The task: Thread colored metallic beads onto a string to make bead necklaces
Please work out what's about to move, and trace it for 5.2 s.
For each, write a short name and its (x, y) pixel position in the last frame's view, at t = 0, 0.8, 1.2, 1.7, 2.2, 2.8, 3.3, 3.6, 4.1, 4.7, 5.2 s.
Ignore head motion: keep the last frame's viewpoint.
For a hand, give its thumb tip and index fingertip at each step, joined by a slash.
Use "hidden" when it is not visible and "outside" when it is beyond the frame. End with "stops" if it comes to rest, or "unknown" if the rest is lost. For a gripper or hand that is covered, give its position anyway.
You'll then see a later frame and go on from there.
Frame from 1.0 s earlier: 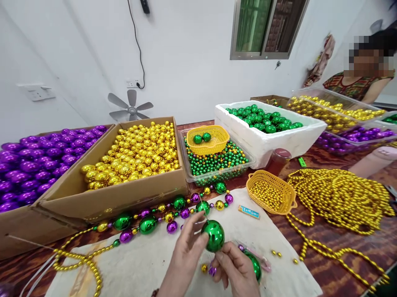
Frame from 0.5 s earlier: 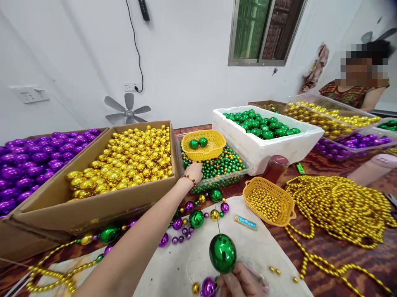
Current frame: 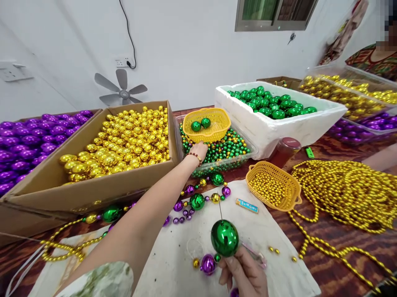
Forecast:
large green bead: (225, 238) (189, 225) (220, 234) (214, 239) (208, 248) (220, 239) (205, 246) (189, 258) (174, 276) (150, 271) (152, 279)
long beading needle: (221, 211) (185, 187) (223, 192) (215, 200) (206, 210) (216, 207) (203, 215) (184, 228) (164, 243) (154, 239) (176, 225)
small purple bead: hidden hidden hidden hidden hidden hidden hidden (158, 225) (136, 234) (143, 253) hidden
left hand: (209, 153)/(207, 148) (205, 175)/(207, 173) (156, 195)/(162, 187) (198, 162)/(197, 162) (201, 162)/(198, 159) (197, 181)/(200, 180) (192, 219)/(196, 216) (158, 222)/(164, 216) (140, 229)/(145, 220) (149, 235)/(158, 231) (175, 234)/(181, 240)
right hand: (228, 253)/(222, 264) (202, 234)/(195, 243) (224, 248)/(219, 254) (220, 255)/(215, 262) (215, 259)/(212, 272) (223, 256)/(220, 266) (212, 264)/(209, 279) (201, 275)/(200, 290) (190, 291)/outside (172, 276)/(170, 288) (173, 228)/(174, 230)

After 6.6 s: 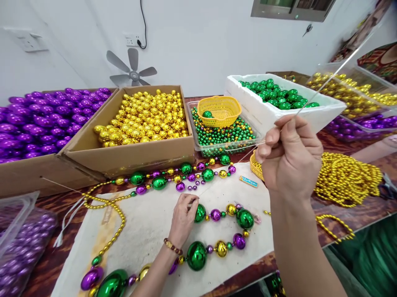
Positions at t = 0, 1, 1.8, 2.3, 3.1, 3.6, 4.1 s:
large green bead: (199, 213) (200, 222) stops
long beading needle: (323, 89) (252, 88) (226, 140) (199, 180) (189, 207) (186, 203) (188, 183)
medium gold bead: hidden hidden hidden (175, 180) (169, 180) (175, 185) (196, 198)
left hand: (199, 202)/(201, 200) (189, 212)/(191, 216) (151, 133)/(145, 133) (173, 179)/(176, 170) (164, 176)/(170, 175) (169, 182)/(174, 176) (189, 194)/(192, 186)
right hand: (288, 120)/(281, 123) (235, 131)/(231, 128) (226, 165)/(221, 163) (208, 200)/(203, 202) (199, 222)/(194, 225) (197, 218)/(192, 222) (203, 209)/(199, 211)

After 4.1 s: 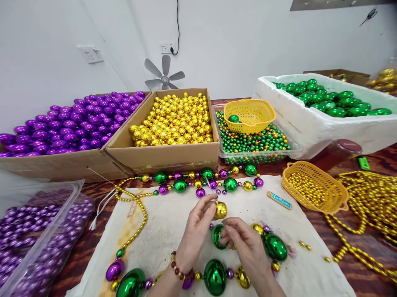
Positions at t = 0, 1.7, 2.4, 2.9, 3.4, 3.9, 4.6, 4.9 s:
long beading needle: (212, 191) (244, 188) (219, 196) (219, 197) (231, 177) (232, 185) (228, 188) (221, 184)
medium gold bead: (220, 210) (247, 206) (232, 215) (228, 211) (238, 204) (240, 206) (236, 210) (234, 209)
small green bead: hidden hidden (207, 178) (214, 189) (235, 191) (235, 195) (231, 198) (227, 196)
left hand: (214, 205)/(217, 196) (234, 160)/(238, 159) (204, 176)/(210, 171) (210, 183)/(218, 183) (215, 170)/(219, 168) (146, 184)/(146, 179) (199, 198)/(205, 193) (197, 184)/(201, 175)
right hand: (228, 225)/(222, 225) (250, 220)/(245, 221) (241, 227)/(235, 233) (238, 221)/(233, 230) (246, 214)/(240, 220) (247, 215)/(243, 223) (242, 219)/(239, 227) (242, 220)/(237, 225)

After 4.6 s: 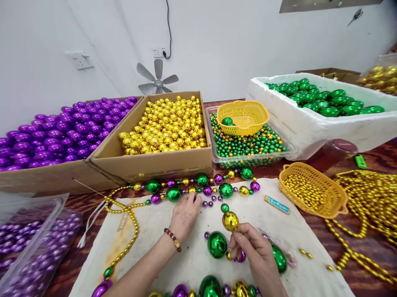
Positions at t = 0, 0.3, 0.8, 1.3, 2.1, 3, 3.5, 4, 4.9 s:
long beading needle: (221, 197) (214, 192) (202, 207) (201, 204) (204, 201) (207, 210) (224, 187) (222, 189) (213, 178)
medium gold bead: (230, 221) (227, 220) (218, 232) (217, 230) (217, 220) (212, 219) (231, 219) (234, 223) (235, 217)
small green bead: (225, 208) (220, 206) (209, 217) (209, 216) (209, 208) (205, 206) (229, 210) (230, 214) (227, 203)
medium purple bead: (193, 198) (192, 197) (188, 184) (189, 184) (196, 190) (198, 196) (225, 199) (225, 204) (220, 191)
left hand: (193, 207)/(199, 202) (187, 195)/(193, 184) (182, 183)/(187, 176) (183, 182)/(189, 181) (190, 191)/(193, 177) (193, 195)/(197, 182) (218, 178)/(227, 174) (244, 137)/(241, 137) (209, 166)/(212, 164)
right hand: (236, 232)/(233, 241) (235, 233)/(231, 239) (228, 246)/(225, 255) (227, 244)/(223, 254) (225, 232)/(222, 242) (222, 232)/(216, 235) (238, 225)/(232, 232) (239, 226)/(234, 232) (244, 226)/(241, 237)

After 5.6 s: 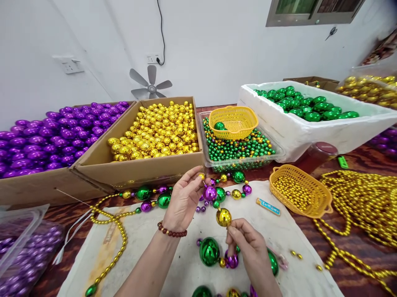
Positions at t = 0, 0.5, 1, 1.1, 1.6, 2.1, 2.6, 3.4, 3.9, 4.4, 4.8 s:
long beading needle: (205, 185) (202, 199) (169, 214) (166, 218) (178, 201) (194, 191) (197, 183) (185, 192) (187, 199) (180, 221) (179, 225)
medium gold bead: (223, 217) (204, 211) (159, 232) (146, 243) (151, 249) (155, 254) (154, 260) (152, 272) (153, 273) (157, 268) (157, 268)
small green bead: (216, 204) (198, 198) (158, 220) (149, 229) hidden hidden hidden (155, 261) (156, 258) (160, 250) (166, 256)
medium purple bead: (210, 194) (194, 184) (167, 203) (166, 211) (174, 222) (177, 228) (177, 240) (170, 236) (169, 233) (163, 229) (160, 229)
small gold bead: (202, 177) (186, 173) (162, 193) (164, 195) (173, 205) hidden hidden (173, 223) (170, 220) (159, 218) (155, 221)
left hand: (202, 178)/(202, 169) (187, 169)/(192, 167) (164, 188)/(170, 187) (166, 194)/(171, 192) (180, 208)/(180, 200) (183, 214)/(186, 217) (188, 223)/(190, 229) (176, 215)/(183, 216) (170, 211)/(178, 214) (156, 210)/(164, 214) (151, 214)/(159, 217)
right hand: (231, 225)/(230, 235) (212, 212)/(211, 217) (182, 229)/(178, 231) (184, 221)/(179, 223) (178, 203)/(177, 208) (186, 197)/(187, 199) (186, 203)/(187, 205) (192, 214)/(189, 216) (199, 223)/(197, 227) (186, 231)/(186, 233) (185, 233)/(181, 234)

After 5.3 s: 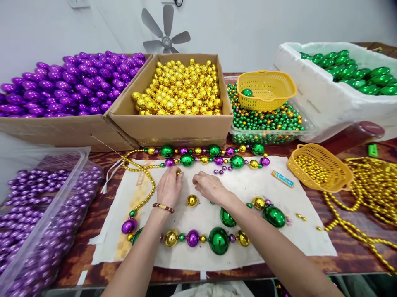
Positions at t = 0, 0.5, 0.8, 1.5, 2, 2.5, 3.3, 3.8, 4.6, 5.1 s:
long beading needle: (201, 177) (203, 176) (209, 169) (246, 143) (236, 165) (250, 151) (291, 140) (294, 128) (249, 139) (217, 167)
small green bead: (207, 200) (213, 206) stops
left hand: (182, 174)/(183, 173) (183, 180)/(184, 175) (206, 183)/(210, 171) (204, 182)/(210, 181) (215, 176)/(218, 181) (241, 193)/(238, 201) (226, 179)/(231, 175) unknown
right hand: (198, 186)/(195, 185) (203, 181)/(202, 184) (210, 176)/(211, 180) (252, 138)/(255, 143) (239, 166)/(230, 175) (251, 153)/(246, 157) (291, 144)/(294, 152) (295, 136)/(304, 147) (253, 148)/(252, 155) (224, 174)/(222, 181)

